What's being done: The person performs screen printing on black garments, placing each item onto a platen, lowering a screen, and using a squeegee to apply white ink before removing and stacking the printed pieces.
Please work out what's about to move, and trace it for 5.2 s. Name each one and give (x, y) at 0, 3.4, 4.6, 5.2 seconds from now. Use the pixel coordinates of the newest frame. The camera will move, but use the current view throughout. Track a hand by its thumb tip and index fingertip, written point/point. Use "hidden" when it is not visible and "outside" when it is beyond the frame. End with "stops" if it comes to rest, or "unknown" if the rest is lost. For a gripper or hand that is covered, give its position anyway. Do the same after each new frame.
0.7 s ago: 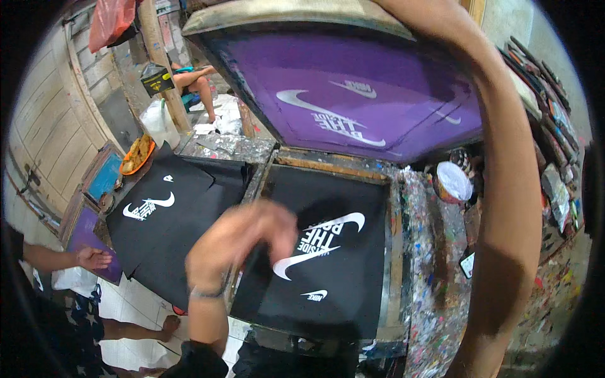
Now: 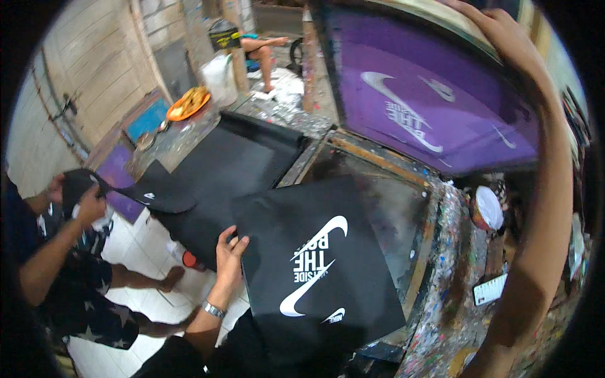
black fabric piece with white logo: (317, 265) (143, 180) hidden hidden
black fabric piece with white logo: hidden (214, 181) (329, 239) (338, 238)
left hand: (246, 238)/(236, 227) (274, 204)/(263, 190) (376, 271)/(379, 258) (290, 254)/(292, 227)
right hand: (465, 11)/(468, 19) (476, 15)/(489, 32) (454, 11)/(479, 37) outside/(485, 26)

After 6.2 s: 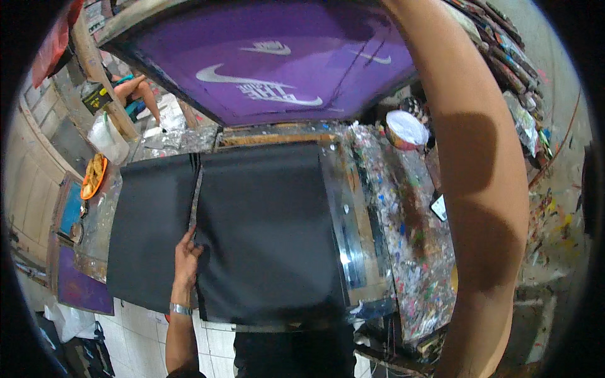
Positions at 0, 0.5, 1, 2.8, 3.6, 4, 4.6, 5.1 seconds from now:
wooden printing screen with purple mesh: (274, 61) (279, 66) (276, 65) (286, 220) (293, 221) (301, 214) (308, 67) (270, 60)
wooden squeegee: hidden hidden hidden (289, 170) (294, 298) (268, 293) outside outside
black fabric piece with white logo: (269, 234) (284, 227) (283, 227) hidden hidden hidden (288, 223) (263, 219)
left hand: (202, 248)/(194, 225) (214, 240)/(208, 215) (212, 242)/(208, 220) (254, 182)/(250, 173) (250, 320)/(218, 279) (200, 295)/(164, 259) (234, 153)/(237, 145) (199, 142)/(197, 143)
right hand: outside outside outside (319, 182)/(322, 172) (317, 302)/(327, 288) (273, 302)/(304, 283) outside outside

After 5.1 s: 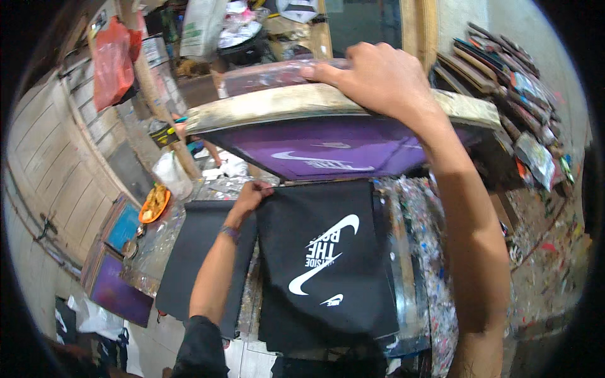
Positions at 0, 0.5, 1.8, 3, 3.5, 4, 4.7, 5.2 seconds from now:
wooden printing screen with purple mesh: (336, 137) (345, 135) (335, 253) (347, 266) (338, 249) (323, 145) (314, 143) (322, 132)
wooden squeegee: (298, 76) (305, 65) (337, 288) (341, 316) (331, 300) (282, 79) (314, 66) (276, 60)
black fabric piece with white logo: (323, 260) (211, 244) (138, 269) hidden hidden hidden hidden hidden
black fabric piece with white logo: hidden (345, 263) hidden hidden hidden (348, 269) (200, 267) (200, 267)
left hand: (269, 190)/(267, 190) (144, 234)/(136, 222) (300, 316)/(287, 300) (291, 344)/(296, 346) (271, 326)/(265, 305) (300, 204)/(298, 197) (131, 286)/(130, 286) (296, 341)/(294, 316)
right hand: (311, 74)/(360, 72) (313, 58)/(355, 59) (332, 297)/(350, 277) (337, 318)/(341, 308) (313, 305)/(350, 296) (289, 72)/(357, 85) (314, 66)/(358, 52) (276, 58)/(327, 56)

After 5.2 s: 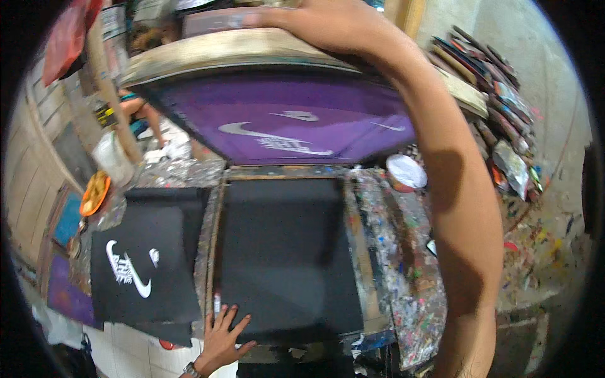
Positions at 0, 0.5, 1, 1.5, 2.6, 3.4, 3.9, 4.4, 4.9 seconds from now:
wooden printing screen with purple mesh: (298, 113) (317, 126) (340, 209) (304, 263) (308, 261) (326, 143) (335, 131) (319, 138) (318, 123)
wooden squeegee: (260, 19) (277, 72) (302, 155) (300, 319) (305, 325) (311, 75) (287, 40) (301, 51) (314, 61)
black fabric piece with white logo: (286, 257) (286, 257) (286, 257) hidden hidden (292, 257) (275, 249) (157, 251) (144, 246)
left hand: (257, 344)/(251, 318) (248, 342)/(248, 315) (252, 338)/(235, 305) (247, 342)/(248, 331) (255, 342)/(257, 342) (250, 194)/(252, 180) (195, 181)/(195, 175) (92, 238)/(82, 226) (259, 337)/(251, 307)
right hand: (264, 14)/(320, 27) (266, 27)/(306, 22) (263, 159)/(312, 133) (291, 326)/(296, 311) (295, 336)/(301, 320) (285, 80)/(343, 89) (296, 33)/(338, 48) (289, 42)/(315, 38) (294, 9)/(310, 18)

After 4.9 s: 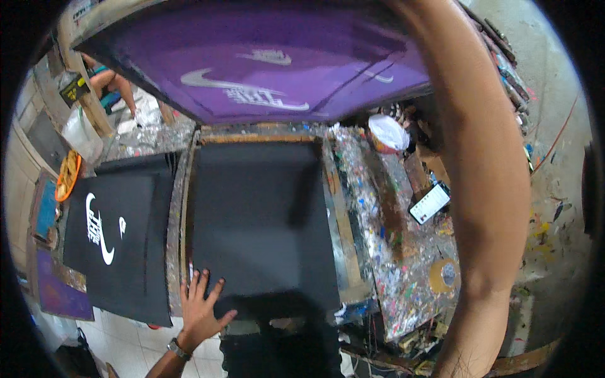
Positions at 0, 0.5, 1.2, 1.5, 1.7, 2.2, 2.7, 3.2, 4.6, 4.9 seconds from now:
wooden printing screen with purple mesh: (265, 66) (290, 80) (270, 226) (261, 220) (267, 220) (268, 223) (267, 222) (269, 223) (231, 67) (256, 63)
wooden squeegee: outside (270, 4) (279, 284) (263, 201) (269, 180) (283, 160) (262, 193) (275, 287) outside outside
black fabric piece with white logo: (260, 227) (260, 227) hidden hidden hidden hidden hidden hidden (187, 224) (79, 243)
left hand: (233, 312)/(219, 281) (241, 314)/(226, 281) (229, 320)/(237, 313) (230, 326)/(237, 316) (231, 328)/(240, 322) (234, 330)/(243, 326) (233, 325)/(239, 320) (230, 325)/(235, 324) (103, 190)/(102, 190) (78, 307)/(77, 309)
right hand: outside (215, 5)/(294, 6) (268, 299)/(272, 282) (264, 203)/(264, 196) (260, 190)/(269, 178) (274, 169)/(288, 156) (250, 201)/(263, 187) (271, 286)/(270, 275) outside outside

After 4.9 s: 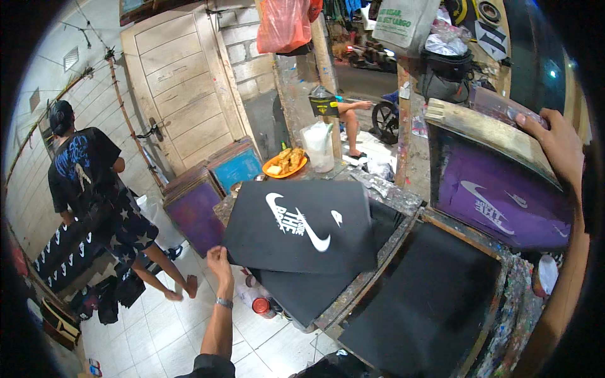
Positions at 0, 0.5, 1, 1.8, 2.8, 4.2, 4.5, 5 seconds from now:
wooden printing screen with purple mesh: (501, 189) (519, 195) (489, 169) (423, 300) (432, 308) (496, 203) (490, 185) (491, 181)
wooden squeegee: (510, 112) (531, 110) (473, 84) (415, 342) (423, 331) hidden (493, 112) (481, 106)
black fabric piece with white logo: (301, 225) (322, 228) (322, 228) (322, 228) (322, 228) (322, 228) hidden hidden
black fabric piece with white logo: (425, 302) (425, 302) (425, 302) hidden hidden (417, 312) (342, 260) (305, 241)
left hand: (223, 249)/(220, 249) (275, 284)/(265, 276) (357, 358)/(364, 334) (364, 356)/(367, 351) (346, 366)/(349, 365) (421, 234)/(425, 219) (261, 218)/(249, 208) (242, 259)/(230, 253)
right hand: (520, 117)/(542, 117) (531, 119)/(547, 127) (489, 93)/(515, 106) (411, 353)/(430, 349) (419, 332)/(428, 323) (506, 132)/(541, 155) (508, 115)/(532, 130) (497, 112)/(526, 138)

